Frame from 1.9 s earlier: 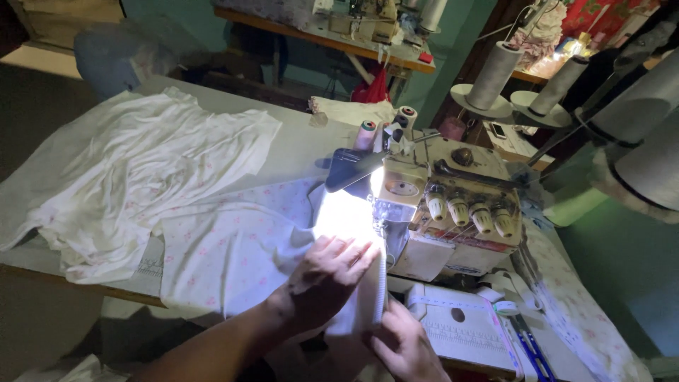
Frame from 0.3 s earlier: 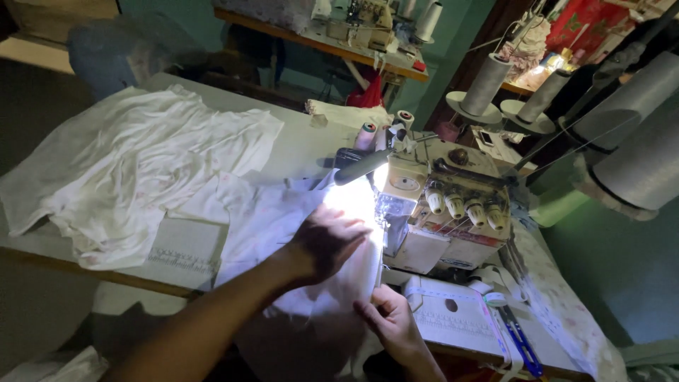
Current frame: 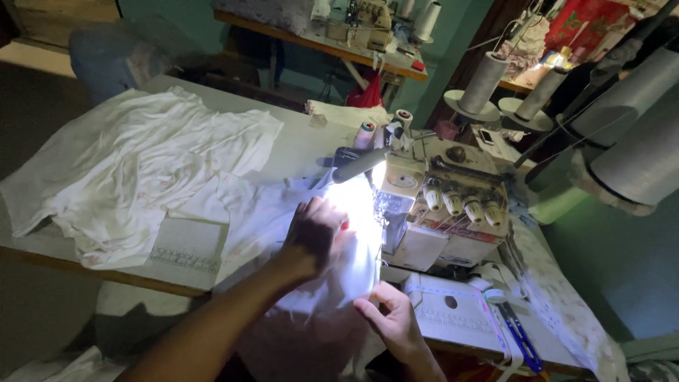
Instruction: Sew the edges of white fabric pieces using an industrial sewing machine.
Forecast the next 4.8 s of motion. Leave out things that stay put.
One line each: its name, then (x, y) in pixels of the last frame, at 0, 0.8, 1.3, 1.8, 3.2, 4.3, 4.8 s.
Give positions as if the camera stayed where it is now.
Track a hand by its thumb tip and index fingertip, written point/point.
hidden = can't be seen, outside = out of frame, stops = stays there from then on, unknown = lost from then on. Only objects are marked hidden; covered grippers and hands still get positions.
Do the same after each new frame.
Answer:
white garment with pink floral print: (286, 249) (298, 267) (304, 273) (297, 259) (303, 275) (301, 274) (308, 267)
left hand: (350, 233)/(340, 233) (378, 234)/(368, 240) (371, 234)/(371, 227) (359, 242)/(364, 241) (365, 234)/(371, 212) (358, 247)/(372, 235) (305, 255)/(306, 224)
right hand: (359, 301)/(373, 317) (353, 305)/(368, 314) (360, 298)/(371, 316) (363, 309)/(359, 306) (365, 290)/(357, 283) (370, 293)/(365, 289) (364, 281)/(371, 291)

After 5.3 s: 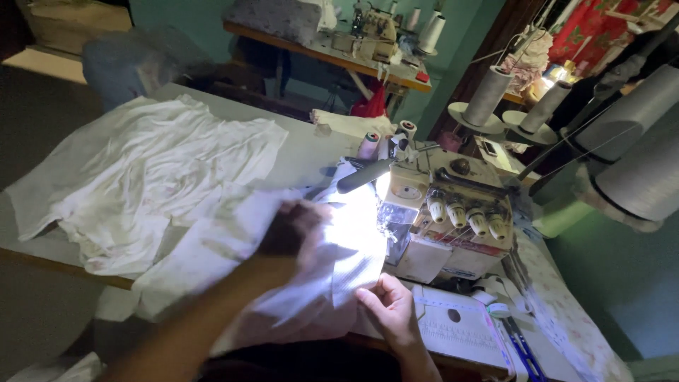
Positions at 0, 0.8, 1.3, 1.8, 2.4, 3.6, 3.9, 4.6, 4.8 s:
white garment with pink floral print: (271, 271) (279, 262) (281, 262) (285, 255) (280, 251) (281, 259) stops
left hand: (301, 209)/(312, 210) (374, 246)/(369, 244) (375, 246)/(371, 246) (369, 233)/(372, 227) (365, 240)/(375, 238) (382, 247)/(375, 250) (380, 241)/(376, 245) (377, 240)/(376, 250) (374, 255)/(373, 258)
right hand: (359, 292)/(361, 293) (361, 300)/(358, 295) (373, 297)/(386, 316) (373, 297)/(379, 315) (374, 297)/(377, 312) (373, 302)/(380, 316) (377, 299)/(380, 310) (378, 311)/(380, 312) (378, 312)/(381, 322)

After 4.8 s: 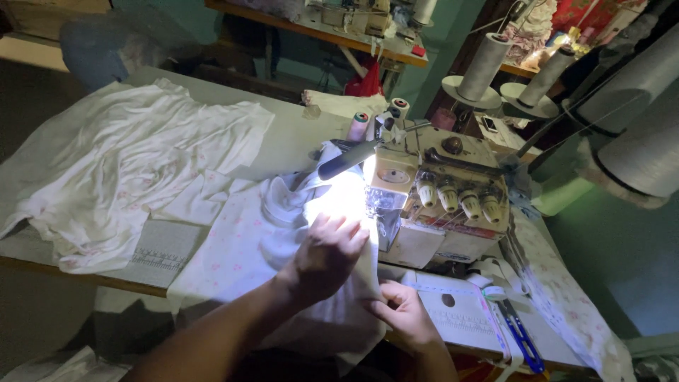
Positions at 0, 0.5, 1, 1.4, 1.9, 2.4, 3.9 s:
white garment with pink floral print: (265, 255) (260, 260) (262, 260) (260, 260) (266, 257) (276, 246) (286, 258)
left hand: (358, 244)/(356, 247) (377, 253)/(374, 221) (353, 251)/(369, 231) (357, 246)/(369, 236) (365, 254)/(368, 246) (368, 238)/(361, 240) (320, 197)/(316, 191)
right hand: (366, 301)/(369, 311) (363, 307)/(361, 307) (364, 302)/(363, 306) (368, 305)/(370, 313) (368, 303)/(366, 302) (358, 284)/(353, 289) (343, 277)/(332, 276)

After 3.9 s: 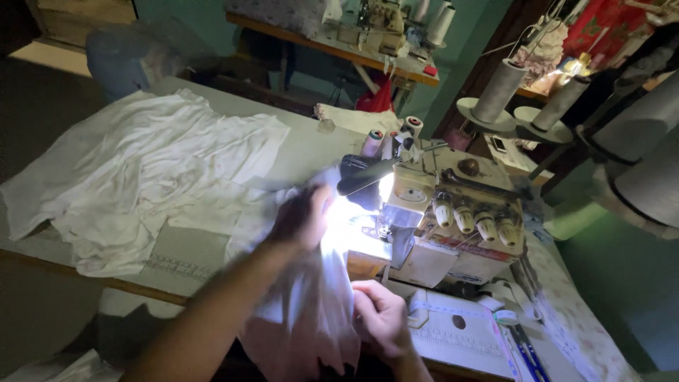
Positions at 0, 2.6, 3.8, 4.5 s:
white garment with pink floral print: (297, 271) (327, 292) (321, 281) (301, 286)
white ribbed fabric strip: hidden hidden (580, 312) (579, 378)
left hand: (332, 210)/(329, 204) (349, 236)/(359, 228) (251, 268)/(254, 254) (264, 287)/(276, 280)
right hand: (354, 292)/(343, 290) outside (617, 377)/(608, 352) outside/(530, 379)

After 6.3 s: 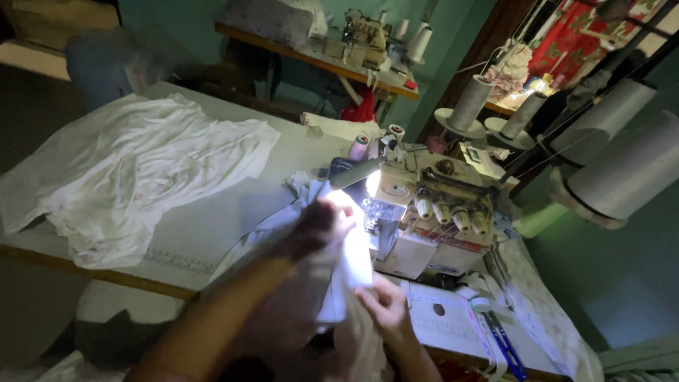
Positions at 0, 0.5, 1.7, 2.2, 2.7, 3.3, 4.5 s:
white garment with pink floral print: (297, 276) (294, 276) (287, 253) (296, 270) (293, 257) (294, 267) (279, 281)
white ribbed fabric strip: (350, 265) (343, 260) (370, 276) (366, 270) (367, 280) (362, 267) (347, 263)
left hand: (353, 220)/(348, 224) (344, 213)/(338, 223) (370, 254)/(376, 238) (361, 244)/(375, 234) (367, 269)/(374, 249) (363, 248)/(371, 240) (316, 210)/(320, 200)
right hand: (359, 293)/(352, 289) (348, 293)/(353, 304) (383, 304)/(378, 312) (378, 291)/(373, 302) (366, 328)/(363, 324) (361, 292)/(359, 291) (345, 291)/(342, 286)

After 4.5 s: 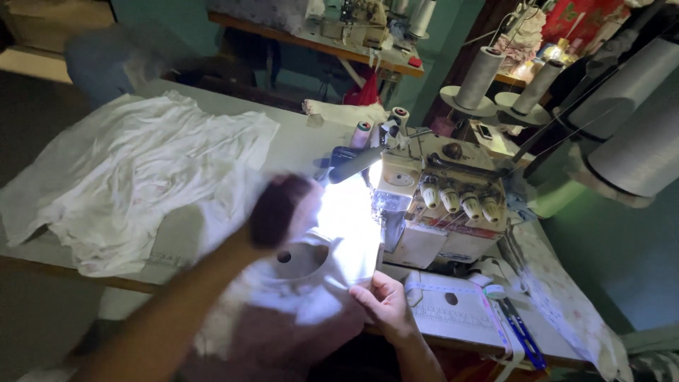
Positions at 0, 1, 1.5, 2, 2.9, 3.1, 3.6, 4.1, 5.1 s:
white garment with pink floral print: (286, 281) (282, 258) (284, 256) (280, 261) (282, 262) (284, 261) (284, 261) (295, 271) (270, 270)
white ribbed fabric strip: (355, 260) (362, 263) (363, 259) (367, 266) (369, 261) (370, 261) (370, 261) (370, 243) (362, 258)
left hand: (319, 208)/(322, 197) (368, 227)/(369, 220) (370, 228)/(369, 227) (356, 242)/(361, 237) (366, 222)/(367, 219) (369, 228)/(370, 218) (367, 233)/(369, 230) (358, 222)/(366, 222) (205, 172)/(211, 162)
right hand: (355, 289)/(351, 283) (360, 289)/(364, 299) (358, 290)/(362, 300) (364, 295)/(360, 295) (364, 288)/(370, 299) (367, 286)/(376, 302) (369, 287)/(373, 300) (369, 265)/(374, 279) (362, 288)/(366, 297)

